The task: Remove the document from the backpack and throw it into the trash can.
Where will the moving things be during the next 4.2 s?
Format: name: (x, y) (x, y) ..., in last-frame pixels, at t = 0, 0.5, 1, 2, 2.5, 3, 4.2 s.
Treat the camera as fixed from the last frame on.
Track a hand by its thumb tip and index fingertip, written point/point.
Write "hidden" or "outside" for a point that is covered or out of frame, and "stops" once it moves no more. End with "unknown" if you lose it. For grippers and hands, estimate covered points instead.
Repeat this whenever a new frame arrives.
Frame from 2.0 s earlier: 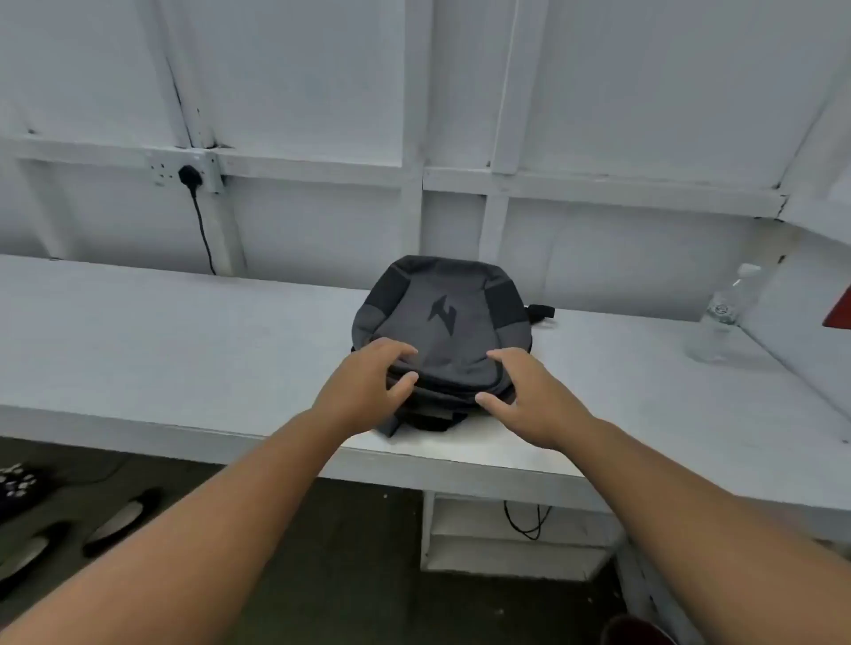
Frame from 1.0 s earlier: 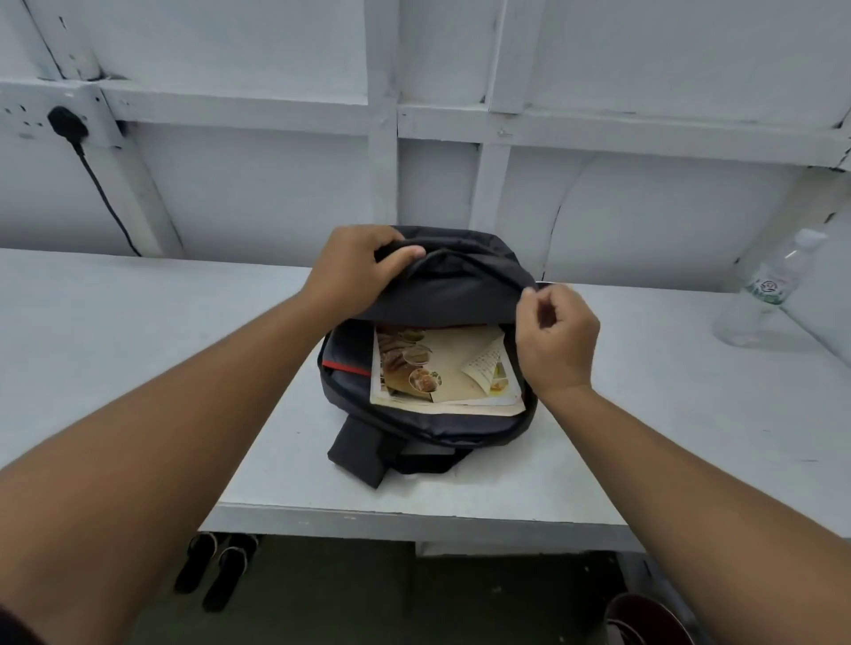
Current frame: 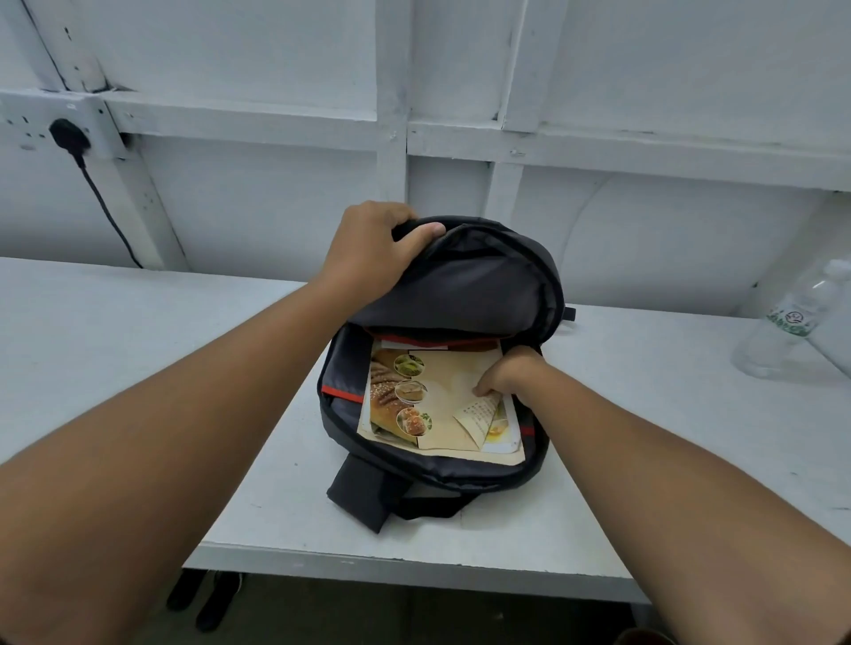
dark gray backpack: (437, 343) (430, 357) (425, 350) (399, 487) (399, 487) (399, 487) hidden
stack of papers with bread pictures on the cover: (441, 392) (436, 377) (456, 433) (510, 312) (454, 315) (628, 364) outside
left hand: (440, 220)/(420, 238) (429, 255)/(419, 261) (425, 227)/(410, 239) (329, 234)/(410, 274) (349, 274)/(375, 269) (512, 294)/(537, 298) outside
right hand: (472, 392)/(502, 368) (472, 356)/(478, 354) (507, 404)/(500, 406) (600, 293)/(590, 272) (538, 323)/(534, 292) (718, 402)/(719, 365) outside

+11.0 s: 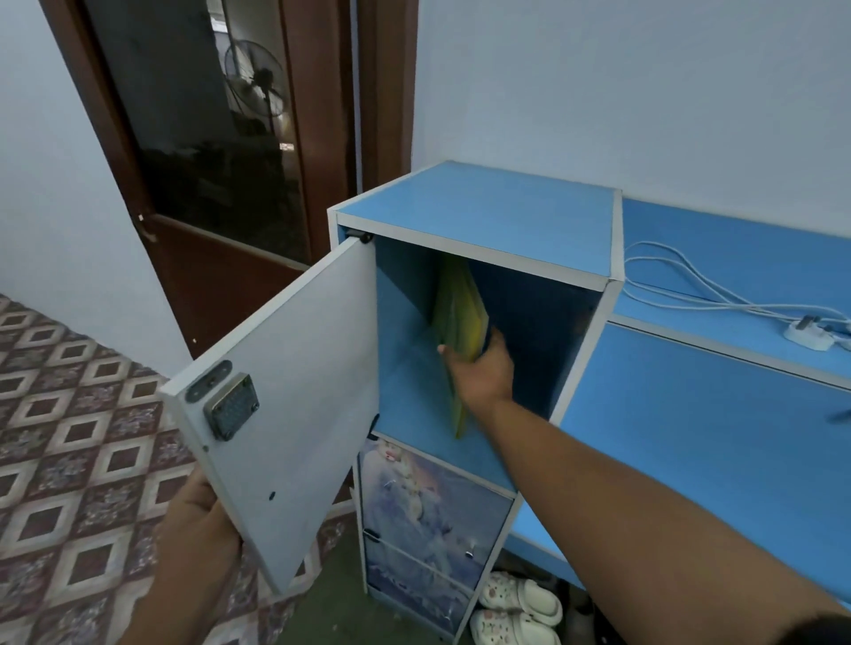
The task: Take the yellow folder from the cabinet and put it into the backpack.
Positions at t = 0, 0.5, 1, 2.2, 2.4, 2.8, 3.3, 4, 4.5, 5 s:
yellow plastic folder: (460, 332) (457, 344) (477, 414) outside (845, 606) (748, 506) (751, 486) outside hidden hidden
cabinet door with Elsa picture: hidden hidden (289, 395) (421, 361) (421, 361) (421, 361) (421, 361) (421, 361) hidden hidden
right hand: (442, 344)/(483, 332) (482, 353)/(472, 369) (529, 409)/(536, 445) outside outside outside outside outside unknown

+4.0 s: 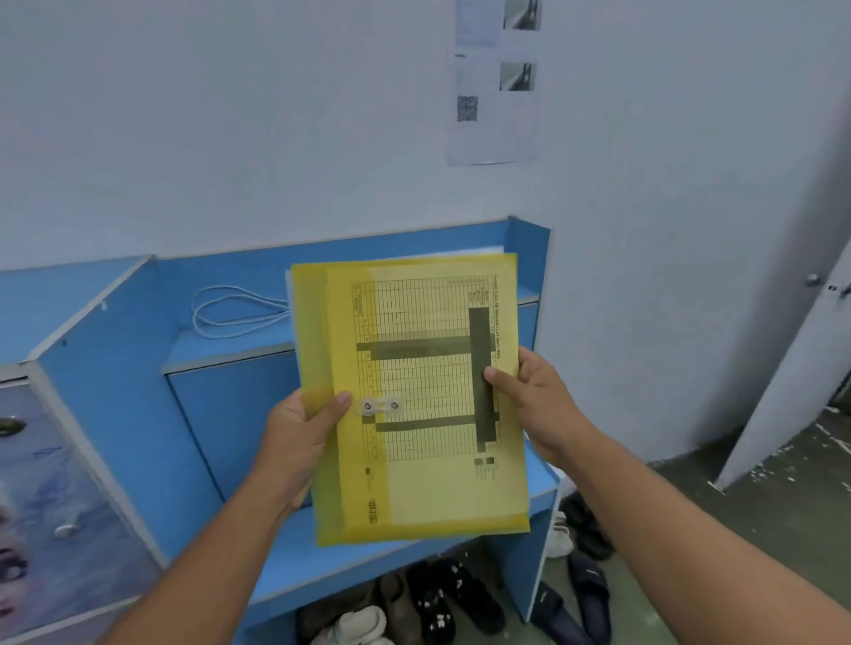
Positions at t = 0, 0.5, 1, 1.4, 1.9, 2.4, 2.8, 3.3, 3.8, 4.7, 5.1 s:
yellow plastic folder: (411, 399) (696, 390) outside hidden hidden hidden hidden hidden hidden hidden hidden
left hand: (346, 397)/(348, 389) (628, 367)/(628, 362) outside unknown
right hand: (489, 370)/(478, 354) (834, 401)/(824, 378) outside unknown

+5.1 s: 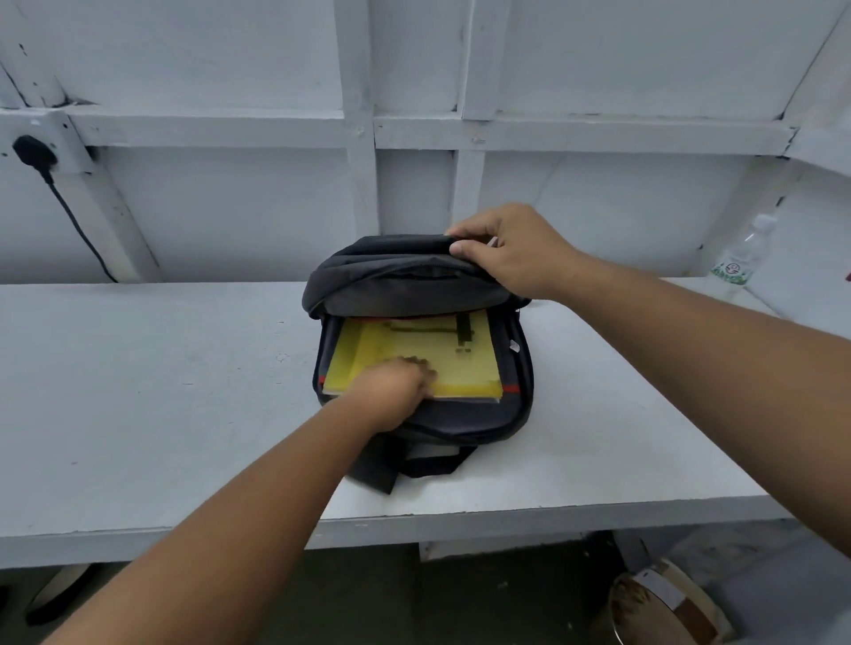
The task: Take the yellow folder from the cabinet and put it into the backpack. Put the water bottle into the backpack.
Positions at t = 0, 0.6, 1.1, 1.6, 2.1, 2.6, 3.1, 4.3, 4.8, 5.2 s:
yellow plastic folder: (415, 348) (434, 356) stops
clear plastic water bottle: (735, 266) (735, 266) (735, 266) (735, 266) (735, 266) (735, 266) (735, 266) (760, 257) (651, 262) (512, 290)
left hand: (427, 384)/(429, 374) (402, 313)/(401, 282) (402, 382)/(398, 346) (396, 324)/(390, 291) (625, 341)/(622, 315) (775, 302)/(763, 287) (737, 288)/(730, 283) (745, 285)/(749, 265) (646, 295)/(644, 273) (511, 335)/(499, 310)
right hand: (454, 246)/(443, 242) (462, 307)/(449, 297) (457, 398)/(450, 376) (447, 329)/(451, 298) (647, 350)/(657, 327) (819, 315)/(823, 298) (789, 268)/(800, 259) (772, 246)/(778, 225) (665, 251)/(660, 226) (522, 275)/(516, 241)

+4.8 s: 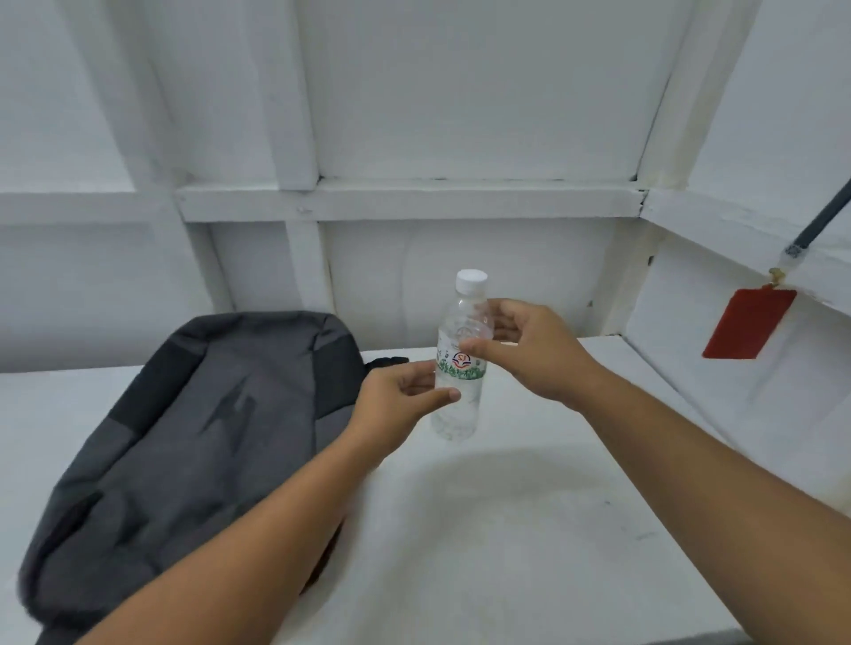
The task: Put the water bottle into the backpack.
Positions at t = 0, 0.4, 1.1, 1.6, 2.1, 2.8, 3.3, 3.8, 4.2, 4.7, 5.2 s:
dark gray backpack: (206, 452) (206, 452) (206, 452) (206, 452) (178, 471) (135, 489) (125, 498) (126, 483) (147, 501) (151, 505) (64, 570)
clear plastic water bottle: (461, 356) (228, 424) outside outside (146, 609) (308, 480) (311, 458) hidden hidden hidden hidden
left hand: (458, 396)/(458, 368) (223, 487)/(224, 447) outside outside (97, 591)/(146, 592) (305, 442)/(305, 441) (308, 489)/(299, 455) (300, 432)/(308, 416) outside/(19, 446) (133, 641)/(167, 568) (59, 507)/(83, 442)
right hand: (466, 348)/(469, 313) (194, 421)/(226, 362) outside (248, 606)/(226, 568) (195, 413)/(196, 402) (168, 402)/(166, 397) (176, 385)/(172, 383) (193, 400)/(188, 399) (193, 429)/(189, 418) outside/(207, 605) (80, 514)/(92, 443)

